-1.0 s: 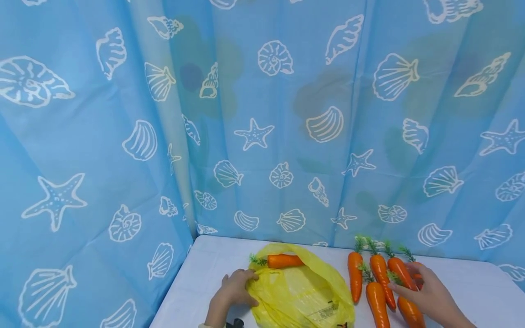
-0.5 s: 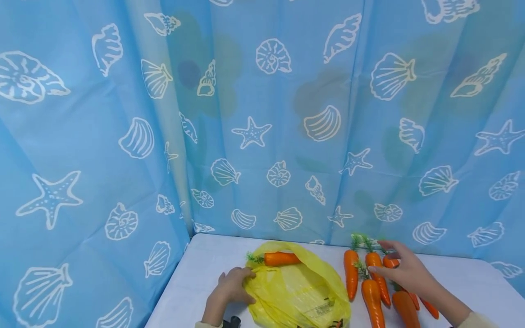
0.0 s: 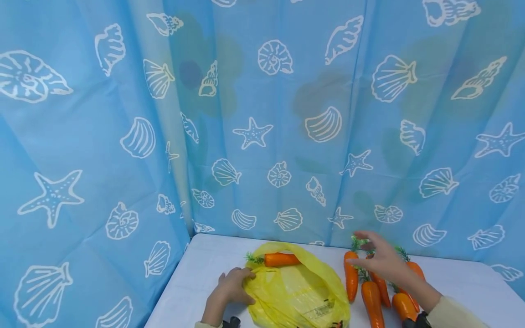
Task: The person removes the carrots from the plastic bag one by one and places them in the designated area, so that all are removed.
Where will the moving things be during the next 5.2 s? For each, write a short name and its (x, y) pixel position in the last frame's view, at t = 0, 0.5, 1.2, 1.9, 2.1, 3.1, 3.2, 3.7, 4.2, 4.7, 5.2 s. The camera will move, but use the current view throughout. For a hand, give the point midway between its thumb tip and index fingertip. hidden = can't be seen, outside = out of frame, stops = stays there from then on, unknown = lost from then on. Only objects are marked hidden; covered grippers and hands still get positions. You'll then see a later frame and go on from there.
orange toy carrot with green top: (281, 260) (281, 260) (281, 260) (281, 260) (281, 260) (279, 263) (279, 263) (279, 265) (277, 267) (278, 264) (294, 261)
right hand: (349, 242) (330, 240) (307, 245) (290, 252) (286, 253) (282, 260) (282, 261) (281, 264) (280, 267) (277, 262) (291, 260)

